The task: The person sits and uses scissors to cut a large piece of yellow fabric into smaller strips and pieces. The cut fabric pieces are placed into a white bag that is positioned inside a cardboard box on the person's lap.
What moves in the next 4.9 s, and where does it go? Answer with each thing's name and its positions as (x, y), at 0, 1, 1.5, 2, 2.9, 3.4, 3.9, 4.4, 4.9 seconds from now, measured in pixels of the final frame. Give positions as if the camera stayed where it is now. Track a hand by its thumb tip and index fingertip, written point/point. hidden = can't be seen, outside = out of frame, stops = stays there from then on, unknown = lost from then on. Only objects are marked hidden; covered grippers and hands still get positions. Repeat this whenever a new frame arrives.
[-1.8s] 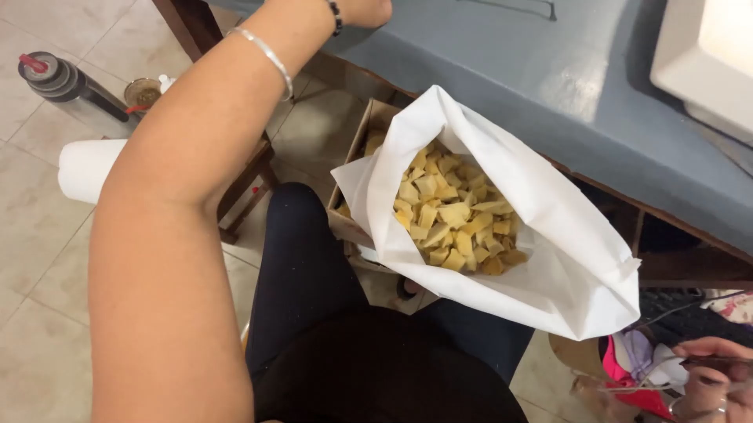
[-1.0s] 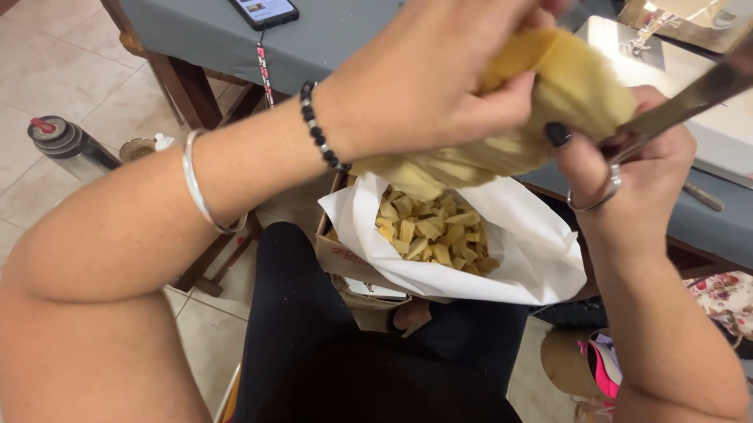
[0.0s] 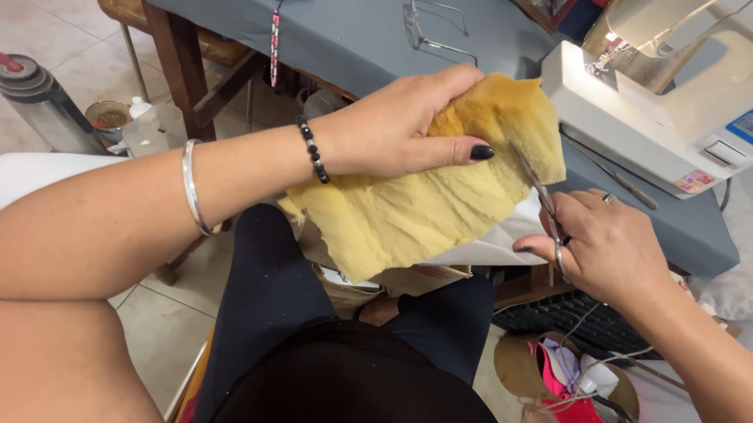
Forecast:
metal scissors: (544, 197) (516, 219) (507, 225) (504, 231) (529, 218) (540, 193) (590, 173) (634, 198) (589, 184)
large yellow foam fabric sheet: (429, 188) (408, 225) (403, 237) (387, 231) (384, 217) (359, 220) outside hidden hidden
yellow foam fabric strip: hidden hidden hidden hidden (528, 113) (479, 211) (531, 200) (562, 194) (510, 194)
left hand: (492, 153)/(481, 116) (455, 202)/(511, 188) (445, 231)/(500, 191) (443, 226)/(514, 189) (447, 210)/(527, 122) (424, 200)/(504, 193) (348, 30)/(354, 44) unknown
right hand: (520, 245)/(566, 232) (498, 246)/(545, 238) (502, 257)/(543, 245) (496, 264)/(524, 252) (522, 266)/(544, 237) (508, 230)/(510, 213) (541, 213)/(542, 209) (572, 206)/(576, 206) (526, 210)/(534, 210)

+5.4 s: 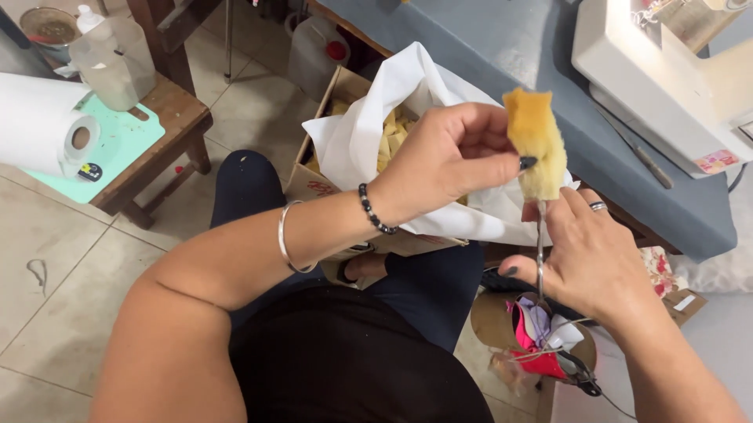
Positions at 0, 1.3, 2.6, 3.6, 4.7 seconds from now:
metal scissors: (541, 229) (534, 218) (504, 206) (577, 205) (571, 207)
yellow foam fabric strip: (535, 143) (520, 166) (513, 154) (475, 133) (466, 191)
left hand: (518, 165)/(526, 133) (490, 160)/(502, 152) (520, 187)/(538, 164) (487, 156)/(477, 117) (476, 230)/(500, 150)
right hand: (501, 266)/(537, 217) (509, 246)/(533, 236) (507, 249)/(500, 273) (539, 259)/(552, 228) (499, 211)/(510, 187)

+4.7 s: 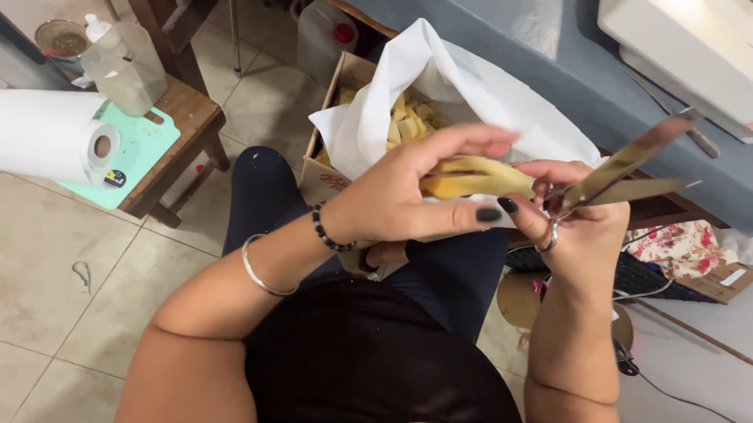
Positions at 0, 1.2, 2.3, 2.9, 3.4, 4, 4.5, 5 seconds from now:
metal scissors: (594, 190) (584, 213) (543, 205) (514, 210) (534, 208) (518, 205) (524, 212) (515, 207)
yellow foam fabric strip: (476, 179) (463, 171) (444, 154) (457, 166) (463, 145) (453, 158) (481, 145) (476, 156)
left hand: (486, 222)/(511, 134) (467, 173)/(481, 159) (435, 167)/(440, 153) (445, 172)/(459, 161) (451, 162)/(446, 138) (444, 162)/(449, 142) (464, 161)/(457, 135) (466, 162)/(456, 148)
right hand: (514, 198)/(526, 170) (548, 255)/(571, 212) (534, 255)/(564, 248) (508, 249)/(570, 261) (528, 265)/(563, 247) (513, 244)/(563, 262) (516, 266)/(549, 255) (507, 247)/(563, 260)

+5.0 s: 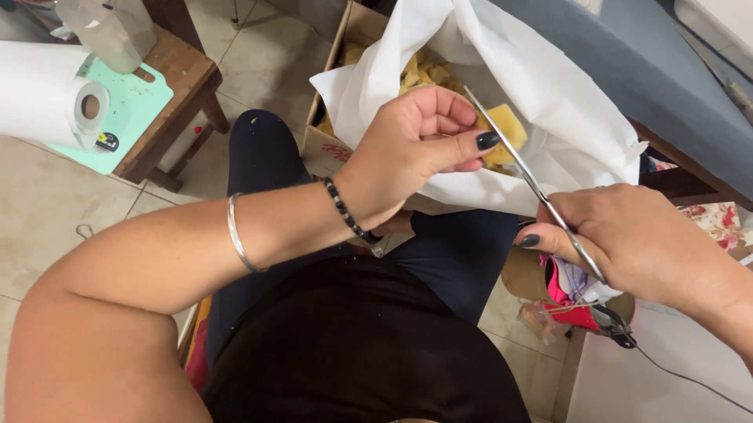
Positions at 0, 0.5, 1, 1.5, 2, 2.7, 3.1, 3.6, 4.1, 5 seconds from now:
metal scissors: (537, 190) (706, 207) (589, 235) (571, 240) (587, 228) (577, 233) (572, 248) (610, 227) (648, 261) (545, 173)
large yellow foam fabric sheet: hidden hidden hidden outside outside outside outside outside outside (602, 71)
yellow foam fabric strip: (499, 135) (468, 99) hidden hidden hidden hidden hidden hidden hidden hidden
left hand: (487, 142)/(475, 123) (466, 113)/(479, 99) (469, 69)/(466, 61) unknown
right hand: (525, 234)/(586, 250) (706, 218)/(662, 230) (591, 247)/(536, 225) (560, 239)/(527, 232) (529, 236)/(544, 218) (543, 223)/(514, 240) (549, 263)/(522, 268) (547, 242)/(522, 241) (592, 257)/(575, 234) (509, 234)/(567, 171)

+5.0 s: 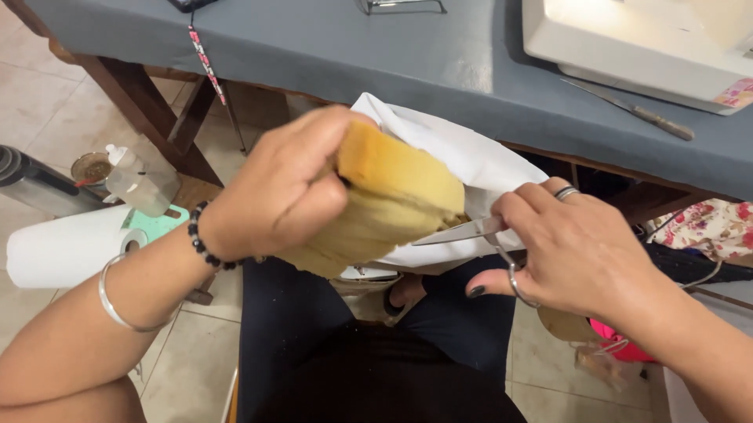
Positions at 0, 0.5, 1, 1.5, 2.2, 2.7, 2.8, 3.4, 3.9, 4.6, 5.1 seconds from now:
metal scissors: (485, 228) (471, 233) (478, 239) (465, 229) (462, 237) (495, 229) (498, 241) (485, 242) (480, 238) (468, 234) (492, 251)
large yellow foam fabric sheet: (371, 206) (350, 250) (361, 260) (375, 255) (383, 262) (378, 260) (372, 259) (369, 269) (381, 275) (383, 275) (355, 254)
yellow foam fabric strip: hidden hidden hidden hidden hidden hidden hidden hidden (460, 206) (457, 207) (447, 168)
left hand: (337, 174)/(380, 142) (391, 234)/(387, 180) (408, 229)/(393, 213) (420, 218)/(422, 196) (403, 251)/(433, 207) (382, 232)/(429, 223) (383, 236)/(429, 225) (401, 268)/(456, 221) (408, 258)/(447, 198) (433, 252)/(468, 215) (394, 237)/(450, 173)
right hand: (470, 287)/(505, 222) (464, 273)/(520, 239) (470, 280)/(511, 235) (472, 254)/(510, 227) (474, 274)/(509, 231) (492, 237)/(529, 231) (496, 241)/(531, 234) (491, 289)/(528, 247) (480, 289)/(513, 245) (460, 277)/(503, 233) (504, 309)/(536, 275)

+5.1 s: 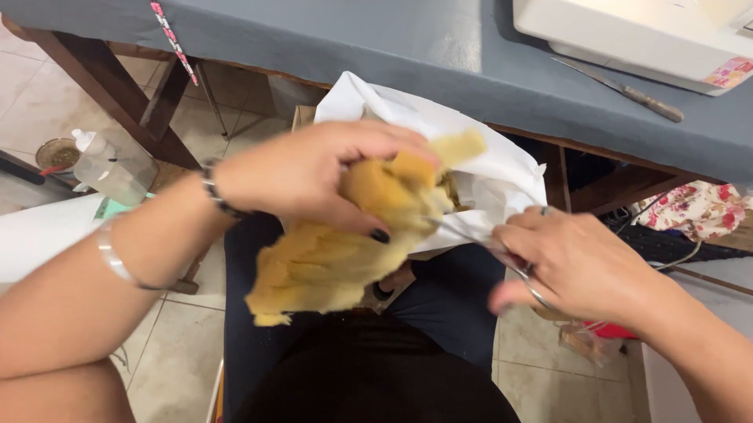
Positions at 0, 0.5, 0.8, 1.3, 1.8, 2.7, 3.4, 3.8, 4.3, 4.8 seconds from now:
metal scissors: (482, 241) (532, 270) (508, 294) (441, 242) (444, 233) (433, 234) (448, 236) (435, 229) (436, 246) (424, 220)
large yellow foam fabric sheet: (335, 253) (315, 94) (307, 27) hidden hidden hidden hidden hidden hidden hidden
yellow foam fabric strip: (435, 156) (404, 101) (389, 73) (394, 220) (379, 198) (385, 201) (384, 187) (395, 198) (392, 187) hidden
right hand: (493, 300)/(526, 265) (546, 321)/(487, 308) (514, 338)/(475, 331) (439, 292)/(460, 305) (451, 273)/(475, 291) (440, 288)/(468, 291) (450, 273)/(480, 292) (438, 268)/(469, 299) (443, 284)/(463, 304) (443, 267)/(473, 306)

